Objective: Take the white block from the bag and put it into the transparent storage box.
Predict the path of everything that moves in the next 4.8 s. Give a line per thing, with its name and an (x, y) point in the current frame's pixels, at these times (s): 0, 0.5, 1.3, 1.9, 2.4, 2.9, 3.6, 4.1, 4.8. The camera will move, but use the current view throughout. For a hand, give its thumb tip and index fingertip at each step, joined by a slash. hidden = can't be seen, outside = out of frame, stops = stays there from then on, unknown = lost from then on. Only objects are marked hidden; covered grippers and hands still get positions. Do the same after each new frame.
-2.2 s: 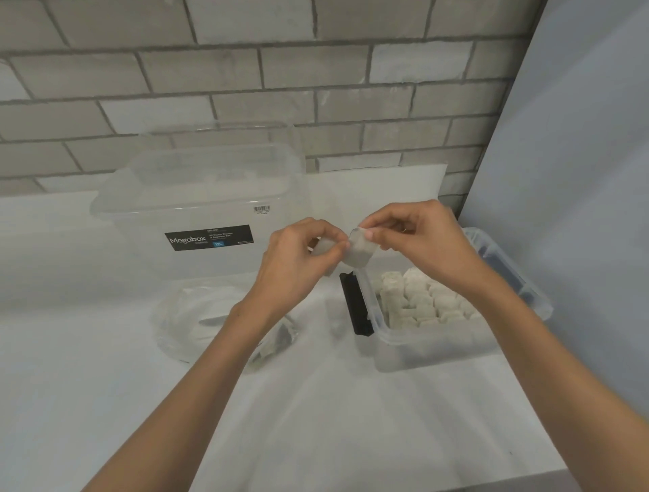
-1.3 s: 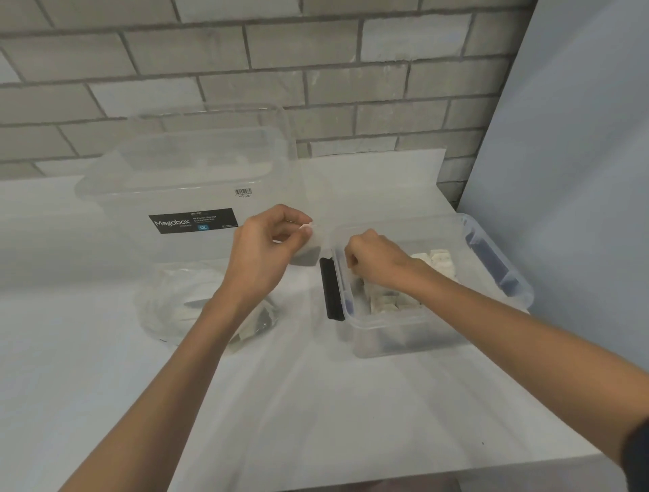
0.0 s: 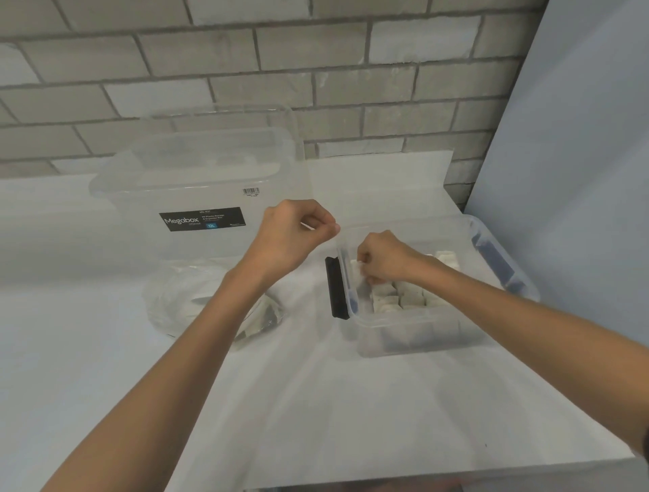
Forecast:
clear plastic bag: (208, 304) (208, 304) (208, 304) (220, 308) (212, 310) stops
white block sachet: hidden hidden hidden hidden hidden hidden hidden (179, 275) (192, 249)
left hand: (337, 224)/(334, 228) (336, 232)/(335, 234) (276, 241)/(278, 243) (206, 306)/(205, 291) (198, 292)/(205, 293) (150, 265)/(155, 261) (156, 264)/(155, 268) (163, 272)/(171, 268) (189, 259)/(190, 258)
right hand: (372, 266)/(366, 273) (369, 270)/(369, 270) (333, 200)/(336, 209) (228, 294)/(230, 293) (210, 287)/(212, 298) (191, 291)/(196, 283) (230, 295)/(233, 295) (193, 267)/(185, 266) (194, 237)/(191, 233)

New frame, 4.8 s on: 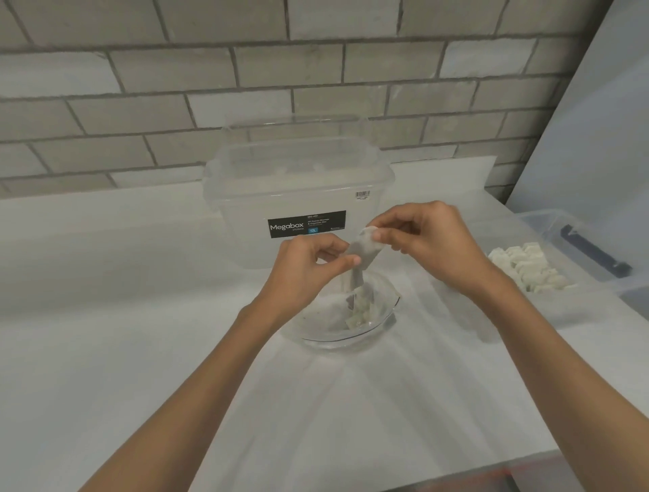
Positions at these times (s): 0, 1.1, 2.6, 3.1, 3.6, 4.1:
white block sachet: (354, 276) (452, 240) (470, 265) hidden hidden hidden
left hand: (359, 257)/(358, 256) (446, 227)/(448, 226) (465, 220)/(460, 221) (392, 269)/(392, 279) (361, 333)/(336, 289) (353, 314)/(335, 299)
right hand: (372, 235)/(367, 230) (475, 259)/(466, 265) (481, 262)/(478, 265) (428, 210)/(424, 220) (381, 309)/(368, 287) (391, 323)/(370, 283)

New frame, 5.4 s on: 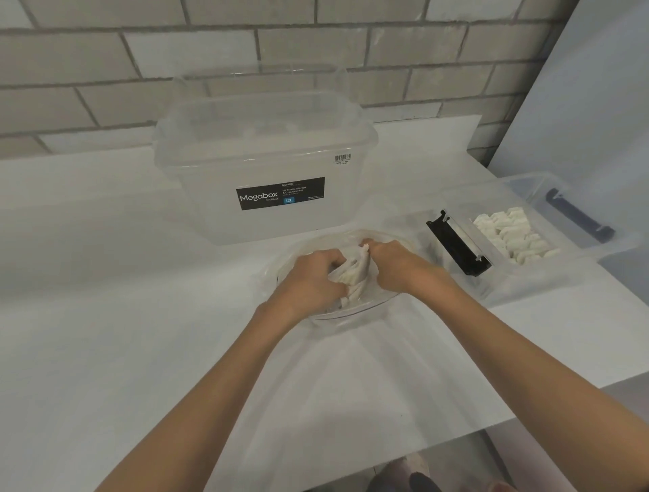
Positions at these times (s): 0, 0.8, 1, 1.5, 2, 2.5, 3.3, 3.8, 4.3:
white block sachet: hidden hidden (339, 275) (325, 257) (310, 250) (284, 249) (327, 225) (412, 188) (466, 210)
white block sachet: hidden hidden hidden hidden hidden (319, 286) (370, 237) (438, 177) (483, 193)
left hand: (344, 286)/(348, 273) (327, 300)/(312, 252) (317, 295)/(318, 257) (321, 264)/(321, 263) (305, 240)/(303, 233) (280, 242)/(278, 242) (308, 219)/(323, 213) (438, 187)/(434, 188) (470, 196)/(473, 194)
right hand: (384, 268)/(359, 242) (362, 279)/(344, 263) (358, 265)/(350, 271) (326, 264)/(321, 246) (322, 247)/(313, 246) (318, 275)/(321, 267) (386, 227)/(368, 233) (432, 198)/(439, 189) (489, 184)/(485, 174)

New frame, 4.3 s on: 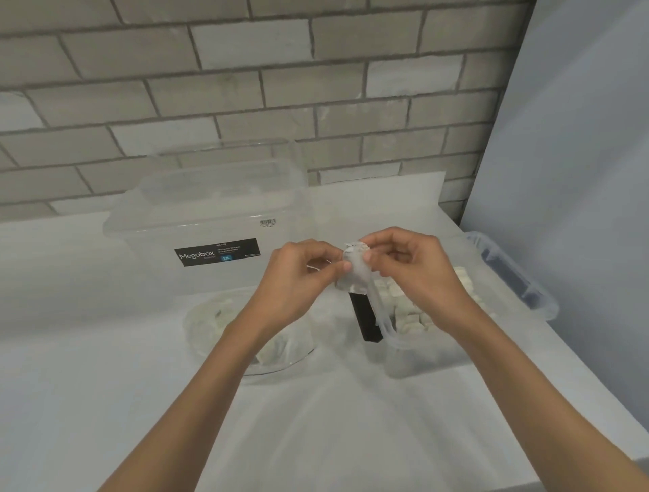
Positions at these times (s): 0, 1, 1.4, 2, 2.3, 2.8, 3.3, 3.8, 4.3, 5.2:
white block sachet: (343, 278) hidden hidden (373, 263) (359, 269) (361, 272) (374, 275) (406, 269) (406, 266) (395, 290)
white block sachet: (358, 262) (400, 280) (399, 269) (398, 268) (390, 307) (385, 311) hidden hidden hidden hidden
left hand: (347, 264)/(350, 263) (407, 267)/(412, 264) (398, 265)/(394, 272) (383, 258)/(381, 259) (350, 262)/(351, 258) (352, 268)/(352, 260) (369, 272)/(371, 268) (397, 256)/(391, 248) (407, 263)/(412, 254) (366, 271)/(366, 264)
right hand: (363, 253)/(359, 244) (418, 261)/(408, 263) (423, 240)/(417, 238) (406, 252)/(403, 248) (394, 293)/(388, 290) (390, 293)/(384, 295) (393, 270)/(386, 273) (408, 256)/(404, 251) (416, 248)/(411, 247) (401, 282)/(396, 277)

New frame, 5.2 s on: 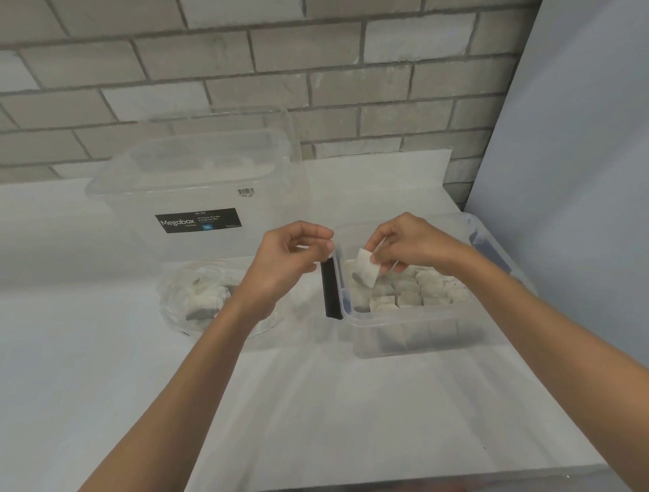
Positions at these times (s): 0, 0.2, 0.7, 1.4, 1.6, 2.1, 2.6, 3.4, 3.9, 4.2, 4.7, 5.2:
white block sachet: (366, 268) (363, 253) (346, 231) (359, 294) (360, 299) hidden hidden hidden hidden hidden hidden hidden
white block sachet: hidden hidden hidden hidden hidden hidden hidden (215, 307) (203, 284) (205, 281) (218, 285) (228, 305)
left hand: (330, 246)/(332, 238) (365, 261)/(355, 248) (355, 246)/(359, 245) (328, 244)/(328, 237) (327, 246)/(325, 240) (318, 250)/(318, 244) (205, 281)/(214, 284) (197, 314)/(208, 290) (178, 282)/(185, 278) (193, 310)/(193, 296) (180, 278)/(184, 273) (194, 288)/(208, 277)
right hand: (373, 260)/(368, 255) (369, 246)/(367, 238) (361, 216)/(353, 216) (362, 288)/(352, 283) (363, 292)/(356, 288) (360, 270)/(364, 268) (216, 257)/(213, 262) (229, 307)/(228, 309) (202, 281)/(207, 286) (205, 278)/(210, 280) (217, 291)/(220, 292) (241, 306)/(231, 277)

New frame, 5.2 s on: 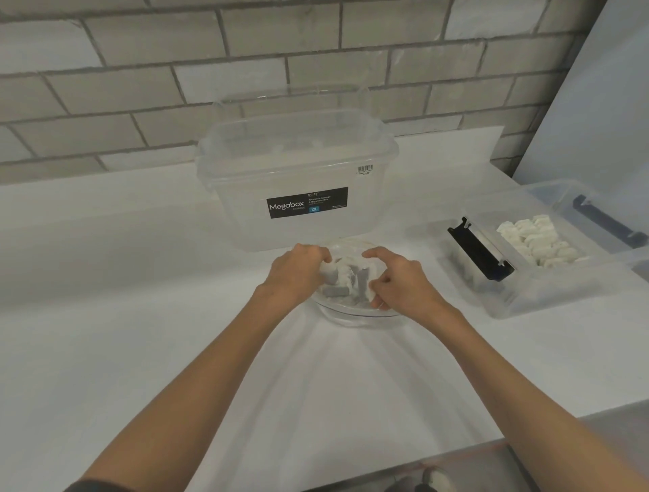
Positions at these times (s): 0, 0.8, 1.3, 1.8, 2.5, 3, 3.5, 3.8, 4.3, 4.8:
white block sachet: (366, 283) (388, 225) (498, 193) (580, 200) (581, 194) (602, 177) (586, 181) (548, 234) hidden hidden
white block sachet: (329, 272) (370, 231) (462, 192) (521, 256) hidden hidden hidden hidden hidden hidden
left hand: (320, 271)/(327, 259) (362, 240)/(367, 235) (468, 165)/(466, 170) (520, 229)/(524, 234) (489, 237)/(504, 247) (607, 191)/(591, 183) (567, 192)/(563, 181) (529, 189)/(523, 173) (500, 204)/(500, 192) (476, 206)/(475, 198)
right hand: (383, 281)/(362, 255) (380, 236)/(378, 237) (493, 189)/(486, 189) (584, 195)/(574, 193) (587, 202)/(592, 163) (602, 189)/(607, 157) (608, 166)/(601, 160) (550, 216)/(546, 217) (496, 264)/(487, 274) (513, 212)/(501, 216)

